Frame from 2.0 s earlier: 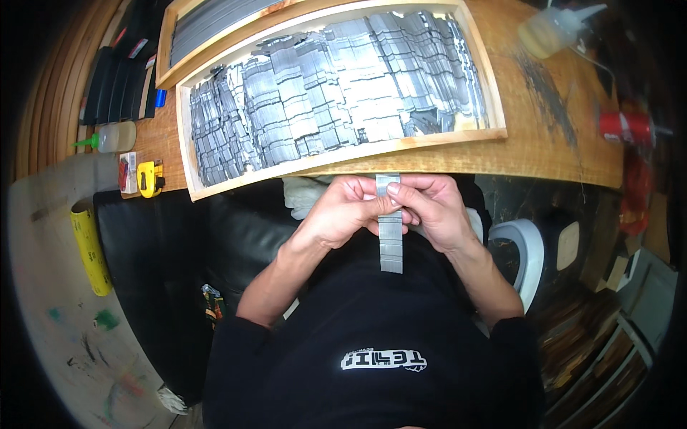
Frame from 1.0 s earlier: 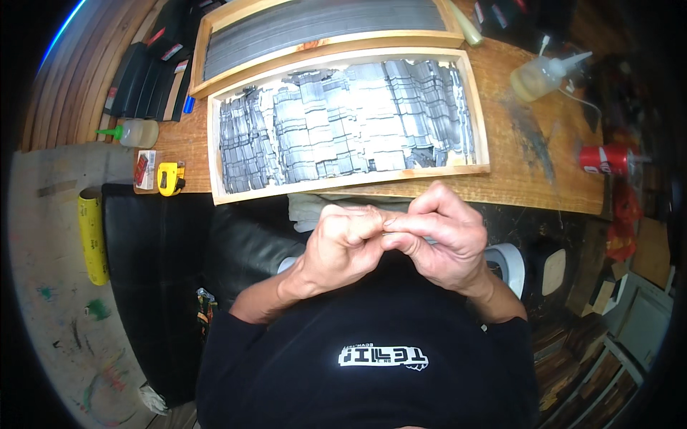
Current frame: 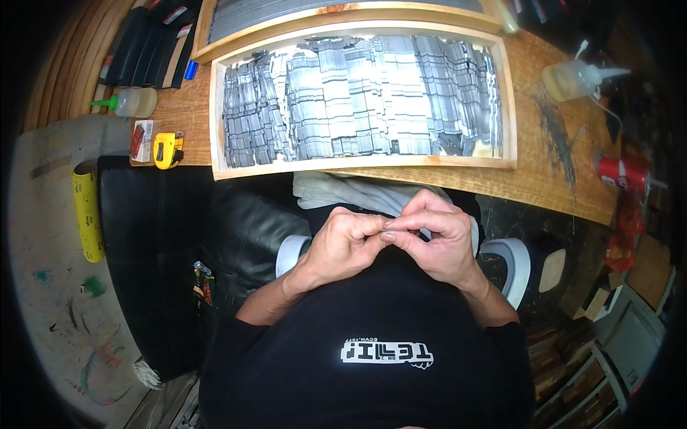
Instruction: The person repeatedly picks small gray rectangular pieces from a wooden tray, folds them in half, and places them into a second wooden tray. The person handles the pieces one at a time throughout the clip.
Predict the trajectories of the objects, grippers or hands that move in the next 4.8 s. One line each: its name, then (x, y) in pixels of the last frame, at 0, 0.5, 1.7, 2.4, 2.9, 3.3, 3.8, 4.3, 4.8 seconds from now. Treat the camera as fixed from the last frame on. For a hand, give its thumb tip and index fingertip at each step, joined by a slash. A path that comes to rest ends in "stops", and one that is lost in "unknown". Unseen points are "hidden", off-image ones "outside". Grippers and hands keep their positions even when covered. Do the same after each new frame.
left hand: (394, 233)/(393, 233) (395, 236)/(401, 227) (398, 231)/(404, 218) (402, 232)/(408, 218) (398, 234)/(400, 227) (398, 234)/(402, 225) (399, 236)/(403, 224) (399, 230)/(394, 231) (402, 229)/(406, 219)
right hand: (385, 237)/(387, 224) (388, 237)/(389, 221) (396, 228)/(403, 222) (439, 215)/(442, 210) (395, 234)/(394, 220) (394, 235)/(395, 223) (394, 232)/(396, 222) (395, 228)/(398, 220) (401, 221)/(404, 214)

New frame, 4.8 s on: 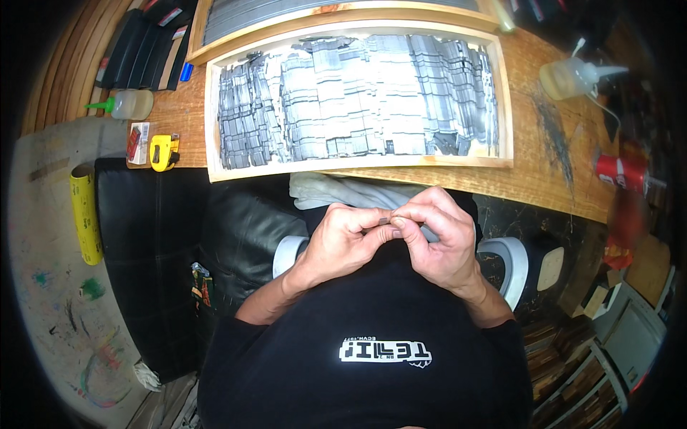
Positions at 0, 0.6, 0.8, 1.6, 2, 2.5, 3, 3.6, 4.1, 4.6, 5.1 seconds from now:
gray ribbed metal strip: (386, 222) (392, 228) (398, 226) (390, 235) (343, 219) (356, 222) (367, 228) (400, 224) (404, 221) (419, 219) (432, 190)
left hand: (398, 229)/(402, 219) (408, 225)/(415, 212) (416, 232)/(420, 220) (422, 244)/(423, 220) (361, 203)/(373, 194) (329, 189)/(384, 185) (350, 191)/(391, 176) (389, 191)/(426, 190) (415, 207)/(419, 202) (423, 232)/(431, 218) (435, 198)/(446, 189)
right hand: (397, 221)/(400, 215) (571, 179)/(571, 170) (508, 179)/(509, 172) (379, 200)/(376, 190) (400, 281)/(409, 267) (397, 263)/(394, 257) (398, 276)/(391, 267) (401, 282)/(402, 272) (389, 272)/(389, 259) (424, 246)/(439, 218) (440, 200)/(440, 184)

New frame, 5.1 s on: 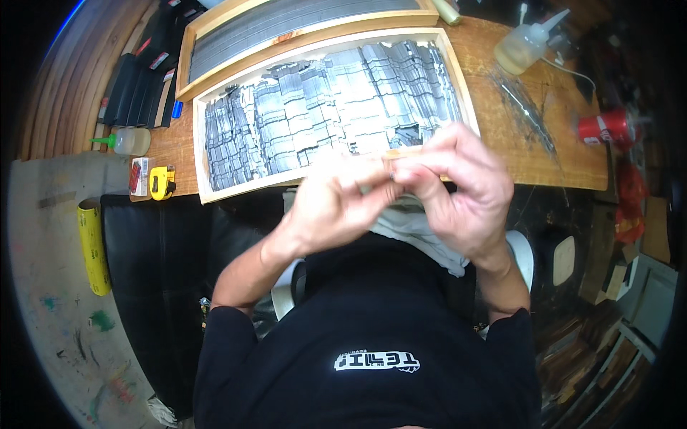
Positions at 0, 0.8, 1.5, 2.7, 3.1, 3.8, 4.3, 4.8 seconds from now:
gray ribbed metal strip: (393, 177) (371, 239) (372, 243) (376, 240) (380, 241) (371, 238) stops
left hand: (403, 187)/(411, 176) (378, 244)/(381, 236) (378, 247)/(381, 242) (381, 248)/(385, 238) (390, 228)/(397, 225) (378, 244)/(381, 237) (373, 248)/(381, 235) (372, 247)/(380, 234)
right hand: (397, 181)/(394, 166) (372, 245)/(372, 233) (369, 251)/(366, 239) (374, 246)/(377, 235) (384, 212)/(377, 210) (372, 243)/(371, 232) (370, 251)/(371, 236) (375, 246)/(380, 235)

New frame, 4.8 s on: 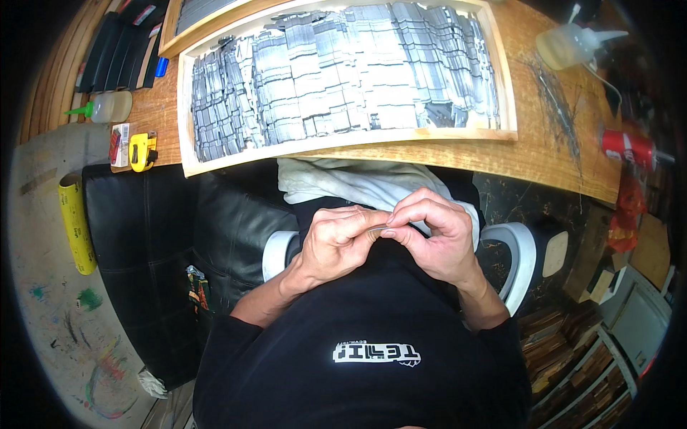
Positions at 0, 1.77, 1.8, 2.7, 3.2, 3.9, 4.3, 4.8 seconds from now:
gray ribbed metal strip: (381, 227) (391, 224) (390, 226) (388, 219) (382, 225) (379, 202) (390, 203) (412, 220)
left hand: (379, 230)/(390, 217) (394, 228)/(406, 215) (394, 229)/(407, 214) (389, 222)/(398, 207) (385, 227)/(393, 215) (390, 204)/(395, 196) (399, 202)/(405, 191) (413, 224)/(419, 210)
right hand: (385, 233)/(392, 222) (413, 231)/(416, 218) (409, 231)/(412, 218) (384, 236)/(380, 208) (386, 232)/(385, 217) (395, 223)/(414, 205) (402, 231)/(420, 224) (411, 230)/(430, 230)

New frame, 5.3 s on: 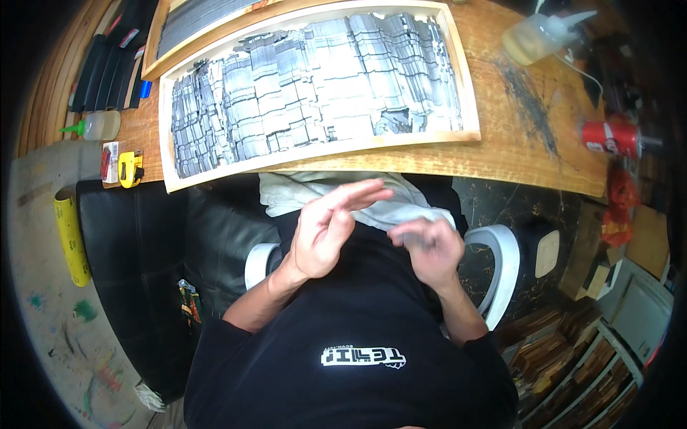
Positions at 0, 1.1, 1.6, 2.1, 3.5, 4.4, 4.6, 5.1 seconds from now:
gray ribbed metal strip: (412, 239) (387, 217) (351, 223) (231, 123) (197, 15) (159, 30) stops
left hand: (351, 213)/(379, 179) (398, 205)/(402, 204) (359, 220)/(371, 201) (217, 150)/(179, 92) (205, 56)/(179, 39) (201, 53)/(173, 41) (201, 53)/(173, 39) (204, 49)/(177, 33)
right hand: (397, 231)/(420, 240) (384, 255)/(404, 246) (336, 200)/(334, 191) (178, 74)/(188, 57) outside outside unknown

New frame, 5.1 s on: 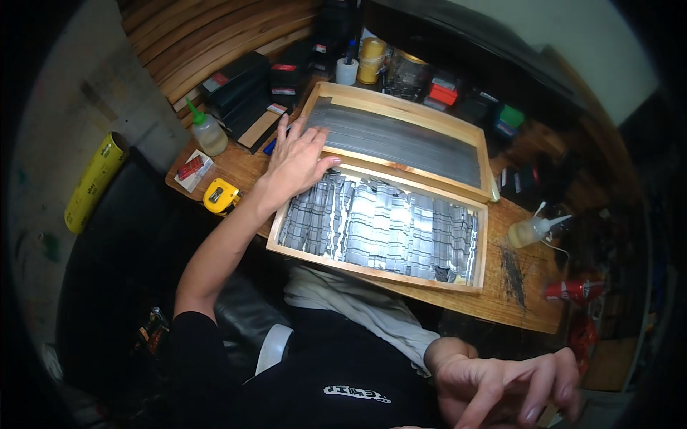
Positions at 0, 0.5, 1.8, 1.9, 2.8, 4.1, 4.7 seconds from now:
left hand: (338, 159)/(323, 127) (337, 157)/(319, 127) (404, 293)/(408, 266) (402, 293)/(407, 267) (401, 289)/(405, 265) (416, 305)/(428, 280) (420, 299)/(432, 276)
right hand: outside/(563, 416) outside (540, 422)/(558, 405) (549, 404)/(559, 384) unknown

